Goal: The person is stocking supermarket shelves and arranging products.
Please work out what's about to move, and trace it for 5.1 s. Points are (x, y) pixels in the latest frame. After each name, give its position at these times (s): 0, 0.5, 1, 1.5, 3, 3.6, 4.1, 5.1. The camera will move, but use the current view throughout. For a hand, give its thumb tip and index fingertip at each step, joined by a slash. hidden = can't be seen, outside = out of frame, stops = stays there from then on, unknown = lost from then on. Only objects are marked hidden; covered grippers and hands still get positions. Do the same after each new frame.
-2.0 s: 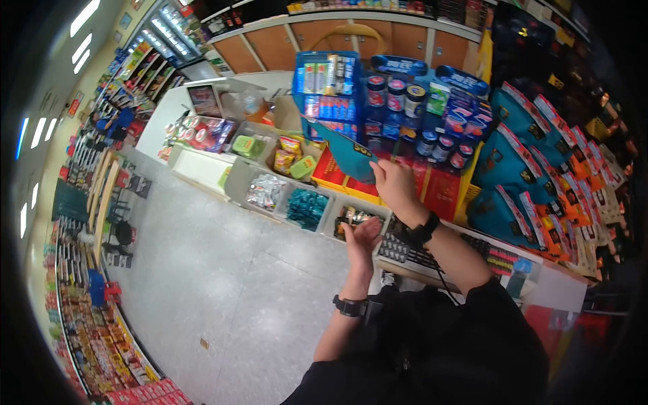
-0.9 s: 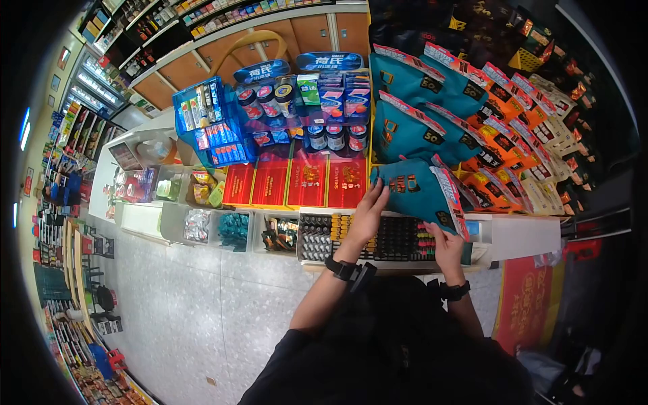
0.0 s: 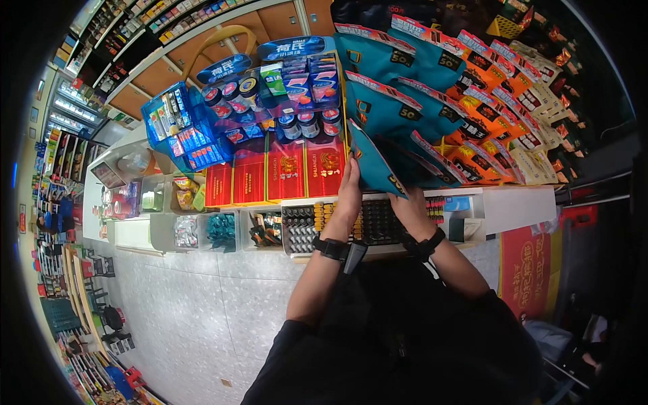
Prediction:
left hand: (352, 158)/(357, 154) (367, 185)/(354, 147) (359, 189)/(354, 155) (375, 185)/(360, 165) (417, 132)/(419, 128) (391, 134)/(394, 130) (346, 119)/(356, 131) (290, 248)/(296, 262)
right hand: (390, 188)/(389, 176) (385, 184)/(386, 175) (386, 190)/(386, 181) (383, 186)/(392, 186) (442, 187)/(446, 188) (432, 190)/(435, 200) (403, 190)/(404, 181) (372, 231)/(382, 242)

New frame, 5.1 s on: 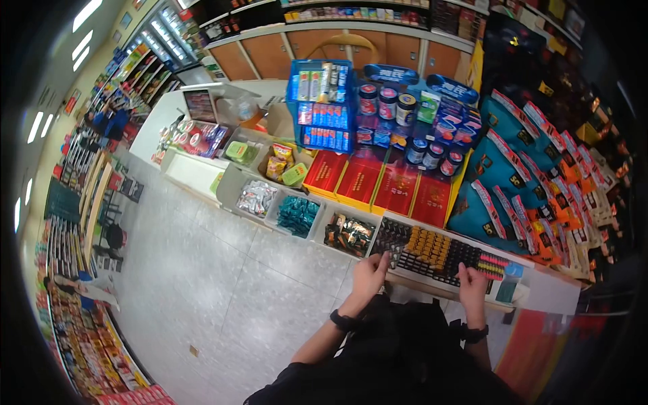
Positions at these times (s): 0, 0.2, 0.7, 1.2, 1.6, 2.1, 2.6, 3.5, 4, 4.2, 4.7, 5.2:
small green box: (295, 174) (295, 174) (295, 174) (295, 174) (295, 174) (295, 174) (297, 173) (281, 168) (255, 167) (259, 154) (279, 113) (285, 111)
left hand: (390, 253)/(384, 268) (396, 282)/(386, 295) (392, 335)/(381, 346) (286, 324)/(288, 337) (226, 297)/(228, 314) (229, 235)/(224, 253) (232, 198)/(225, 215) (234, 170)/(230, 182) (241, 158)/(248, 155) (243, 146)/(248, 143) (260, 132)/(269, 134) (242, 138)/(248, 143)
right hand: (460, 265)/(461, 278) (451, 284)/(456, 297) (455, 333)/(454, 336) (341, 309)/(348, 310) (248, 283)/(255, 280) (266, 205)/(273, 204) (293, 170)/(309, 159) (276, 162)/(286, 163) (255, 162)/(260, 165) (258, 154)/(266, 154) (277, 110)/(279, 101) (279, 110)/(283, 98)

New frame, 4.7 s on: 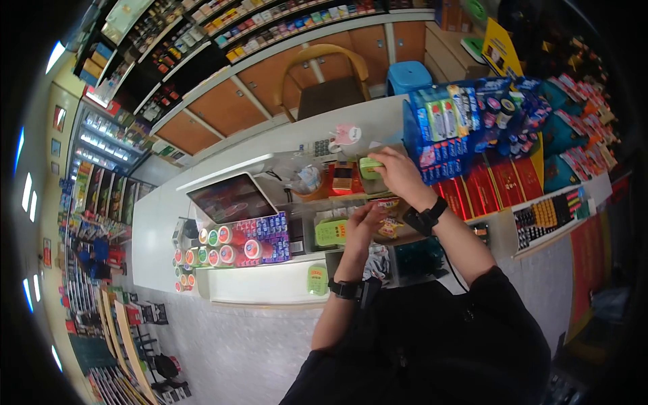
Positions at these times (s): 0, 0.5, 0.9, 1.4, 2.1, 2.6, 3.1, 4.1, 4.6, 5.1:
small green box: (371, 167) (370, 162) (374, 185) (374, 185) hidden hidden hidden hidden hidden hidden
small green box: (332, 233) (332, 233) (333, 231) (337, 234) (375, 173) (370, 166) stops
small green box: hidden hidden hidden (311, 236) (311, 236) (311, 236) (323, 234) (386, 162) (390, 160) (390, 156)
left hand: (375, 204)/(376, 199) (356, 224)/(361, 225) (317, 240)/(310, 239) (320, 239)/(319, 244) (355, 182)/(369, 182) (353, 199)/(360, 195) (307, 232)/(319, 234) (358, 162)/(388, 160) (355, 179)/(378, 178) (301, 227)/(314, 225)
right hand: (379, 166)/(373, 153) (375, 164)/(370, 146) (345, 235)/(354, 228) (352, 237)/(358, 224) (379, 174)/(377, 161) (380, 184)/(380, 163) (347, 241)/(353, 232) (396, 181)/(395, 158) (401, 182)/(396, 153) (360, 227)/(354, 208)

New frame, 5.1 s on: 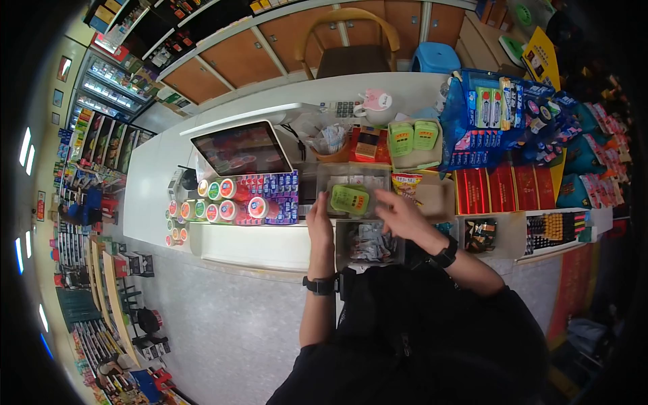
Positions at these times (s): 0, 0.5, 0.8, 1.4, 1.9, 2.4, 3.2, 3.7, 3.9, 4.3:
small green box: (349, 199) (352, 199) (352, 200) (383, 173) (427, 134) (428, 146) stops
small green box: hidden hidden hidden (346, 197) (346, 197) (346, 197) (351, 196) (383, 184) (407, 171) (404, 144)
left hand: (319, 190)/(331, 190) (333, 186)/(344, 196) (330, 186)/(338, 197) (355, 179)/(368, 178) (411, 131)/(432, 135) (382, 164)/(396, 165) (323, 178)/(335, 187) (353, 182)/(354, 177) (378, 174)/(375, 168) (383, 150)/(403, 148)
right hand: (384, 200)/(380, 179) (371, 200)/(377, 187) (364, 200)/(364, 196) (386, 191)/(402, 160) (427, 162)/(434, 134) (420, 177)/(417, 162) (365, 195)/(367, 185) (391, 191)/(397, 175) (413, 182)/(426, 164) (410, 168)/(413, 145)

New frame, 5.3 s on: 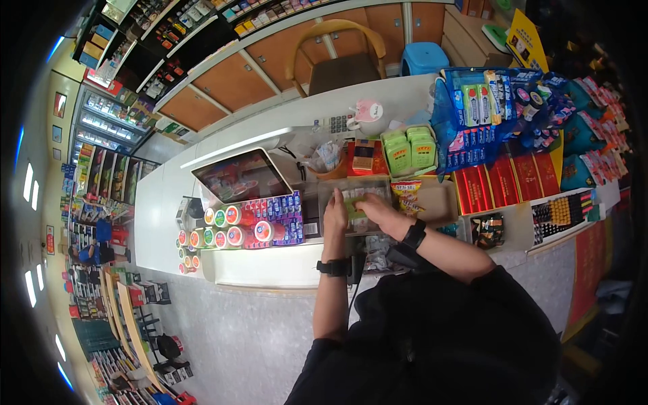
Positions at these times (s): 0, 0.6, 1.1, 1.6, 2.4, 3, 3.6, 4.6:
small green box: (355, 208) (398, 179) (424, 155) stops
small green box: (331, 263) (331, 263) (331, 263) (331, 263) (320, 270) (396, 215) (402, 166) (400, 165)
left hand: (337, 185)/(336, 196) (362, 178)/(371, 175) (399, 151)/(421, 149) (355, 224)/(364, 220) (299, 275)/(316, 276) (357, 216)/(379, 210) (387, 176)/(393, 169) (401, 172)/(405, 170)
right hand: (356, 202)/(354, 201) (404, 212)/(412, 186) (427, 186)/(431, 176) (383, 230)/(382, 225) (325, 267)/(317, 255) (392, 217)/(387, 208) (406, 166)/(399, 159) (431, 170)/(425, 155)

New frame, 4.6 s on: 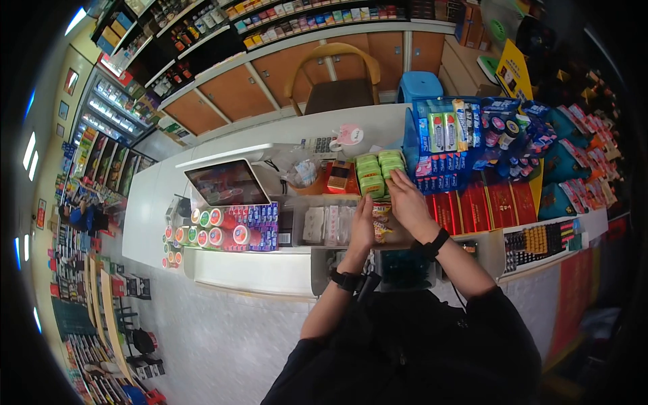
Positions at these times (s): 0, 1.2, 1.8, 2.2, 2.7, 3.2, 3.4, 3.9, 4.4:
pink gum bottle with white lid: (243, 235) (243, 235) (243, 235) (243, 235) (243, 235) (243, 235) (242, 237) (257, 275) (286, 267)
left hand: (366, 192)/(372, 191) (339, 257)/(342, 270) (277, 295)/(283, 311) (255, 303)/(267, 312) (254, 303)/(267, 310) (224, 255)/(230, 245) (224, 246)/(234, 237) (248, 283)/(260, 270) (279, 266)/(292, 258)
right hand: (396, 192)/(391, 178) (403, 239)/(401, 236) (304, 282)/(305, 278) (276, 291)/(278, 288) (280, 282)/(281, 276) (248, 258)/(254, 232) (243, 251)/(253, 225) (262, 293)/(271, 270) (287, 282)/(306, 260)

